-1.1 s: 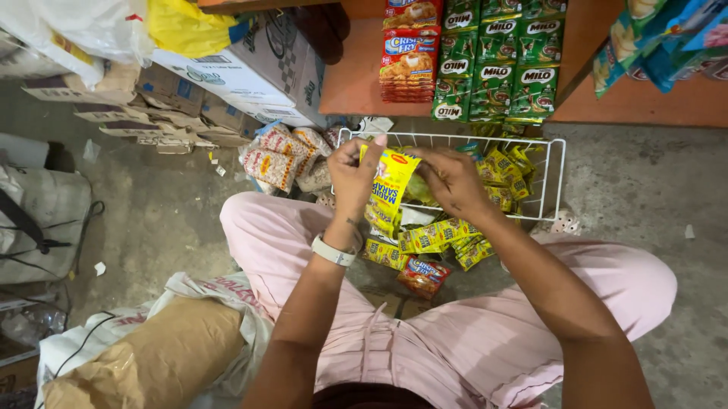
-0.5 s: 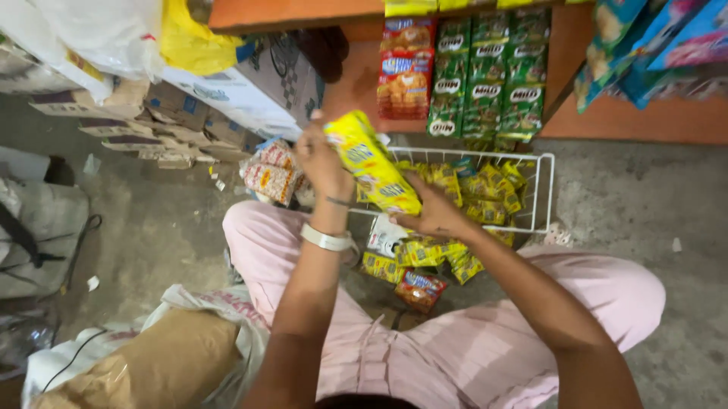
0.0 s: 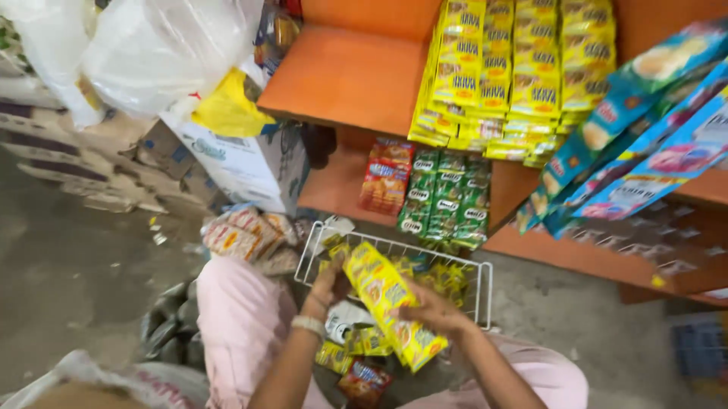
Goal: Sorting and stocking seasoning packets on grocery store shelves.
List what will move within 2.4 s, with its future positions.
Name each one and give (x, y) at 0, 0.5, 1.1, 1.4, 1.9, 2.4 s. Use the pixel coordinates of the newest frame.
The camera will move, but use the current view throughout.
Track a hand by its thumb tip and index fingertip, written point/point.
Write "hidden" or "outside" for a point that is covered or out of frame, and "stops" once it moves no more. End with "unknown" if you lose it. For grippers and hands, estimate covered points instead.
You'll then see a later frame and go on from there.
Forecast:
strip of yellow Magic Sarap seasoning packets: (392, 304) (448, 250) (473, 68) (477, 63) (468, 59) (469, 61)
left hand: (343, 253)/(357, 252) (394, 179)/(390, 155) (442, 102)/(437, 78) (438, 107)/(437, 78) stops
right hand: (393, 315)/(387, 276) (467, 281)/(477, 219) (476, 80)/(494, 42) (473, 79)/(491, 47) (449, 86)/(485, 37) (466, 136)/(464, 72)

